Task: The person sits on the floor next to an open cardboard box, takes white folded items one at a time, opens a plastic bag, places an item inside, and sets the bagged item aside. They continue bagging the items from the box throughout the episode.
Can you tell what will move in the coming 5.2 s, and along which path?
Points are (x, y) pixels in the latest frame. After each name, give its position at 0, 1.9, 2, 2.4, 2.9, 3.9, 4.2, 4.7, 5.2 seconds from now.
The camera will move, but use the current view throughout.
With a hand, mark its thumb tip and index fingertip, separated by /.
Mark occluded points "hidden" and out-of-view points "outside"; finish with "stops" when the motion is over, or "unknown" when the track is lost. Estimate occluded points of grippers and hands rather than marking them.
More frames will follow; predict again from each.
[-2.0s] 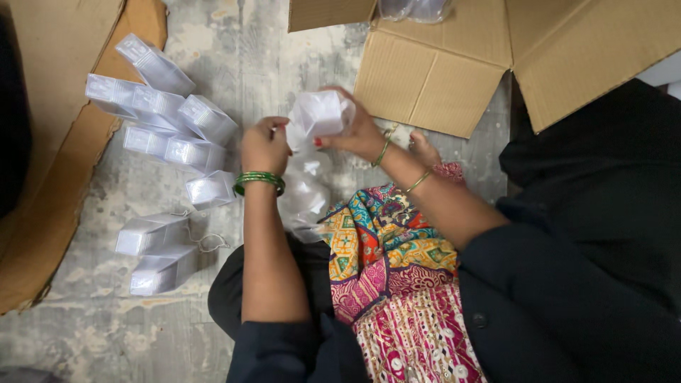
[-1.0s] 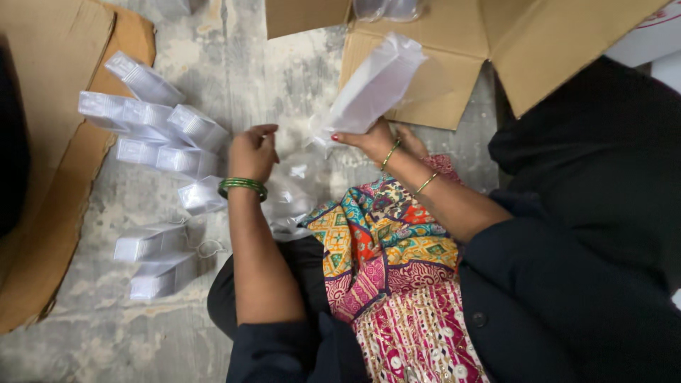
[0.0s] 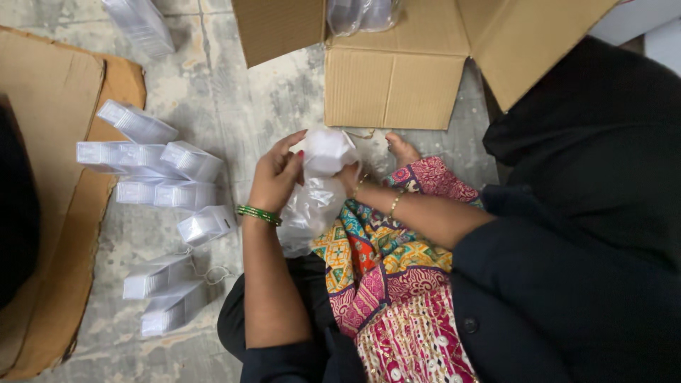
stack of translucent white plastic pieces: (329, 152) hidden hidden (400, 11) stops
clear plastic bag: (323, 154) hidden hidden (397, 10) stops
stack of translucent white plastic pieces: (193, 162) (193, 162) (193, 162) (193, 162) (196, 151) (279, 135) stops
clear plastic bag: hidden hidden hidden hidden hidden (288, 178) (282, 177) (297, 169) (303, 165)
left hand: (302, 156)/(307, 137) (322, 176)/(323, 168) (325, 175)/(325, 167) (339, 164)/(333, 157) (331, 179)/(327, 178) (236, 137)/(247, 133) (231, 139)/(239, 136) (237, 139)/(255, 134) (281, 143)/(280, 146)

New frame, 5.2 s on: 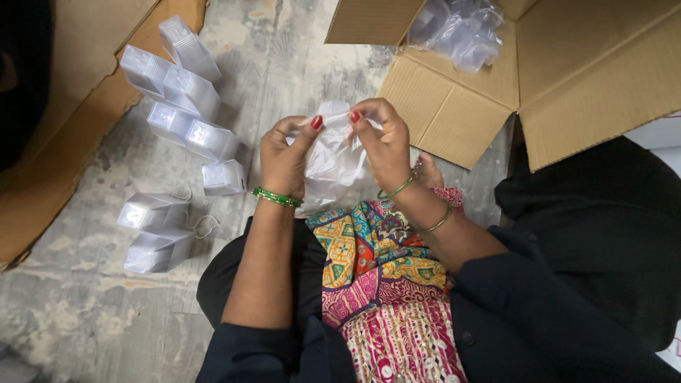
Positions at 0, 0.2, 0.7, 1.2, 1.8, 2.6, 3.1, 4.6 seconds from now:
stack of translucent white plastic pieces: (334, 112) (334, 112) (334, 112) (319, 120) (311, 117) (323, 138) (316, 134) (315, 127)
stack of translucent white plastic pieces: (189, 49) (189, 49) (189, 49) (189, 49) (189, 49) (289, 84) (359, 90) (313, 109)
clear plastic bag: (333, 154) (340, 150) (334, 181) (325, 136) (316, 116) (326, 135) (316, 139) (316, 176)
left hand: (319, 125)/(316, 127) (321, 124)/(320, 142) (315, 132)/(320, 143) (293, 110)/(288, 112) (288, 129)/(283, 130) (297, 143)/(295, 137) (292, 135)/(284, 132) (299, 138)/(283, 117)
right hand: (354, 118)/(354, 117) (362, 109)/(362, 115) (362, 154)/(355, 159) (325, 110)/(322, 101) (305, 105)/(306, 96) (294, 113)/(283, 70) (342, 118)/(359, 77) (321, 142)/(325, 142)

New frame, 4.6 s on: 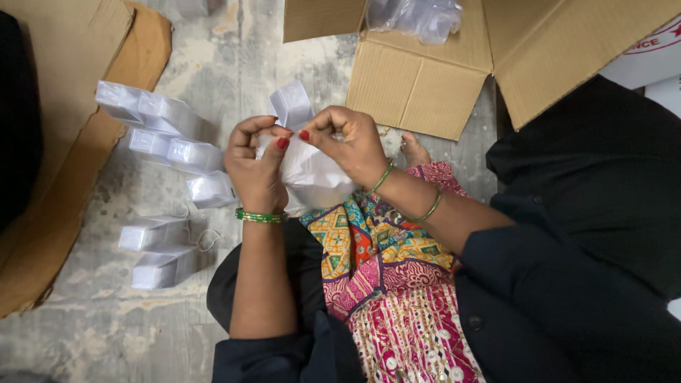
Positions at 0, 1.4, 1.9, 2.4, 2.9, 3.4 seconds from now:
stack of translucent white plastic pieces: (295, 119) (295, 119) (295, 119) (295, 119) (310, 150) (345, 143)
stack of translucent white plastic pieces: (291, 103) (291, 103) (291, 103) (291, 103) (307, 136) (352, 115)
clear plastic bag: (309, 170) (322, 181) (314, 153) (296, 123) (306, 145) (349, 127)
left hand: (285, 136)/(267, 119) (280, 127)/(296, 142) (267, 116)/(266, 123) (269, 120)/(262, 132) (279, 145)/(269, 132) (308, 140)/(297, 127)
right hand: (307, 136)/(312, 136) (311, 144)/(315, 143) (325, 85)/(320, 81) (318, 109)/(318, 87) (301, 163)/(300, 128) (329, 159)/(340, 136)

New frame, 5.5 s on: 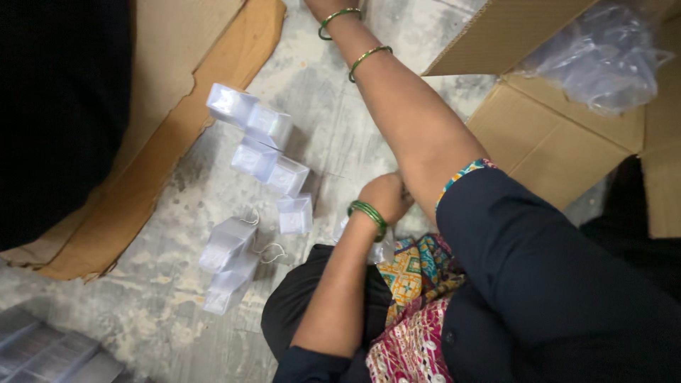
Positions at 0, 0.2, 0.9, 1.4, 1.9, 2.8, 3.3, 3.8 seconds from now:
stack of translucent white plastic pieces: hidden (315, 30) (411, 178) stops
clear plastic bag: hidden hidden (392, 218) (398, 206) (395, 183) (390, 199) (387, 203) (385, 195)
left hand: (415, 195)/(410, 183) (423, 211)/(423, 197) (390, 156)/(394, 139) (413, 164)/(401, 141) (409, 168)/(397, 145) (383, 153)/(381, 155) (371, 149)/(379, 162) (370, 155)/(373, 150)

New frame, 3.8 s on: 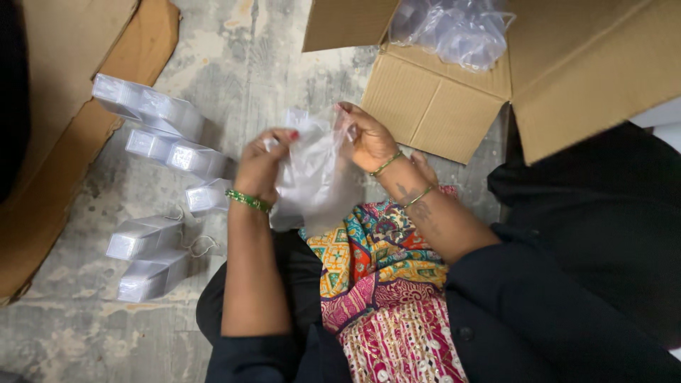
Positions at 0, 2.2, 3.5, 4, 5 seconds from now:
stack of translucent white plastic pieces: (299, 119) (314, 147) (304, 142) stops
clear plastic bag: (314, 176) (311, 155) (314, 204) (320, 200) (307, 181)
left hand: (291, 139)/(293, 134) (295, 158)/(286, 155) (269, 144)/(283, 152) (298, 148)/(297, 145) (269, 130)/(269, 127)

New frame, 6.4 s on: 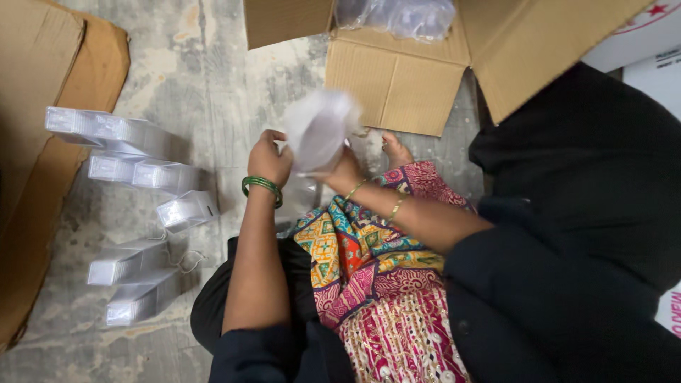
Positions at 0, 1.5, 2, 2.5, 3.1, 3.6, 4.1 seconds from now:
clear plastic bag: (319, 132) (432, 3) stops
left hand: (287, 145)/(279, 135) (317, 148)/(308, 148) (340, 173)/(331, 169) (335, 167)/(330, 168) (350, 182)/(341, 178) (358, 193)/(350, 189) (359, 189)/(350, 185)
right hand: (301, 171)/(313, 144) (279, 110)/(282, 92) unknown

